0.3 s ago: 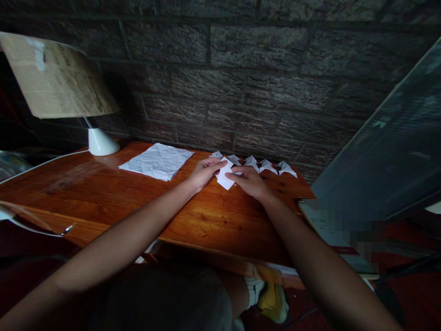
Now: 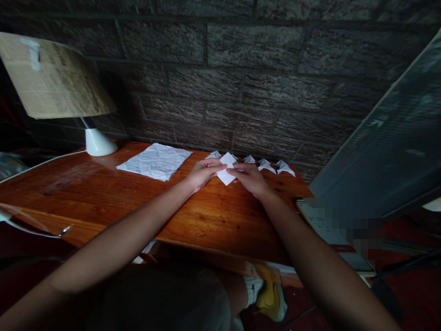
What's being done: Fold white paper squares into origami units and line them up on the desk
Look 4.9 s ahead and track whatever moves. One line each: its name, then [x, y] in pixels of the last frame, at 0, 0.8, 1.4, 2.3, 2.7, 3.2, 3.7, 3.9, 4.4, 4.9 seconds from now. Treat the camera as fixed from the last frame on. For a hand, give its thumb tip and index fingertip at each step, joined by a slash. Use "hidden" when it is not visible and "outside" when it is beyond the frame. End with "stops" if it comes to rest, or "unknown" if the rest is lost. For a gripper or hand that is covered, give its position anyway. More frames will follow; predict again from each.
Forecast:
right hand: [225, 169]/[225, 173] [225, 169]/[225, 173] [229, 165]/[228, 170] [231, 161]/[232, 171] [230, 162]/[234, 171] [229, 163]/[233, 171] [228, 164]/[231, 171] [229, 163]/[232, 170] [228, 164]/[231, 164] [228, 166]/[229, 166]

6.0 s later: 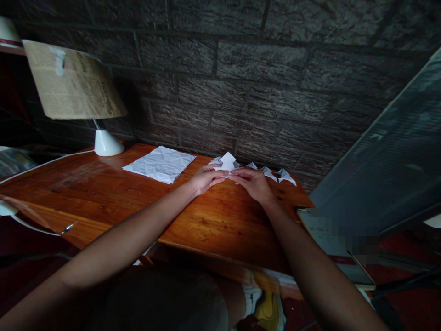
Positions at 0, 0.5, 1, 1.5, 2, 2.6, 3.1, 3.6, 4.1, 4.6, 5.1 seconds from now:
white origami paper unit: [227, 165] [228, 165] [231, 162] [232, 161] [232, 161] [234, 165] [232, 172] [229, 175] [232, 172] [232, 174] [234, 171]
left hand: [228, 173]/[225, 168] [228, 172]/[226, 165] [231, 173]/[226, 157] [232, 168]/[228, 169] [230, 171]/[228, 169] [227, 166]/[224, 154] [229, 169]/[227, 166] [229, 169]/[228, 168] [231, 170]/[229, 168] [232, 173]/[232, 171] [232, 173]/[231, 174]
right hand: [230, 177]/[228, 172] [230, 174]/[229, 175] [233, 169]/[236, 167] [233, 167]/[237, 158] [234, 169]/[237, 165] [230, 171]/[236, 163] [232, 171]/[235, 165] [229, 173]/[230, 173] [232, 169]/[233, 169] [232, 171]/[231, 170] [234, 167]/[233, 166]

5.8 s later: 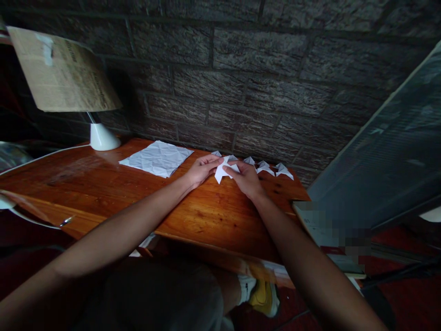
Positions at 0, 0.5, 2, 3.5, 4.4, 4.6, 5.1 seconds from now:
left hand: [225, 161]/[222, 163] [226, 163]/[225, 165] [226, 161]/[222, 176] [226, 163]/[224, 167] [229, 168]/[227, 168] [232, 170]/[228, 171] [230, 167]/[226, 173]
right hand: [223, 166]/[222, 166] [221, 169]/[220, 172] [230, 163]/[225, 169] [221, 173]/[221, 179] [229, 163]/[229, 167] [231, 163]/[232, 166] [233, 156]/[233, 164]

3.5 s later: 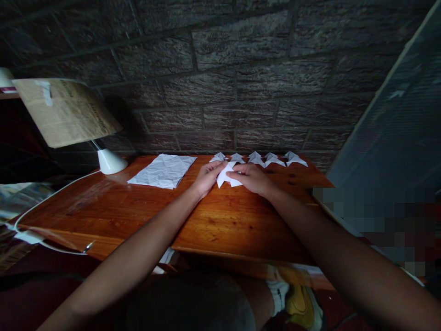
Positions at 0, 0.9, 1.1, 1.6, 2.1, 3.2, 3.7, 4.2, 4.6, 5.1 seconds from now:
white origami paper unit: [227, 175] [235, 173] [236, 174] [235, 171] [235, 171] [235, 169] [231, 170] stops
left hand: [229, 163]/[228, 167] [233, 167]/[231, 168] [236, 169]/[233, 170] [234, 166]/[232, 173] [232, 165]/[231, 168] [235, 170]/[233, 161] [227, 160]/[227, 162] [225, 168]/[227, 167] [223, 169]/[229, 159] [227, 168]/[226, 168]
right hand: [226, 174]/[227, 180] [232, 161]/[233, 166] [234, 161]/[236, 165] [235, 154]/[237, 162] [231, 163]/[234, 163] [233, 163]/[238, 154] [230, 170]/[230, 165] [228, 169]/[227, 159] stops

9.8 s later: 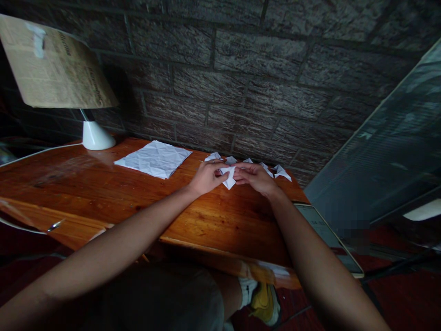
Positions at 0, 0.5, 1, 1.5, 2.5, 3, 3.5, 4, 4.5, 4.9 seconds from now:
white origami paper unit: [229, 176] [230, 176] [230, 176] [230, 176] [230, 177] [231, 176] [228, 179] [228, 179] [228, 183] [230, 185]
right hand: [233, 170]/[232, 167] [232, 171]/[232, 170] [230, 172]/[230, 167] [232, 166]/[232, 165] [231, 171]/[232, 164] [230, 173]/[230, 170] [228, 176]/[228, 172] [226, 179]/[227, 171] [230, 172]/[230, 173] [230, 173]/[230, 175]

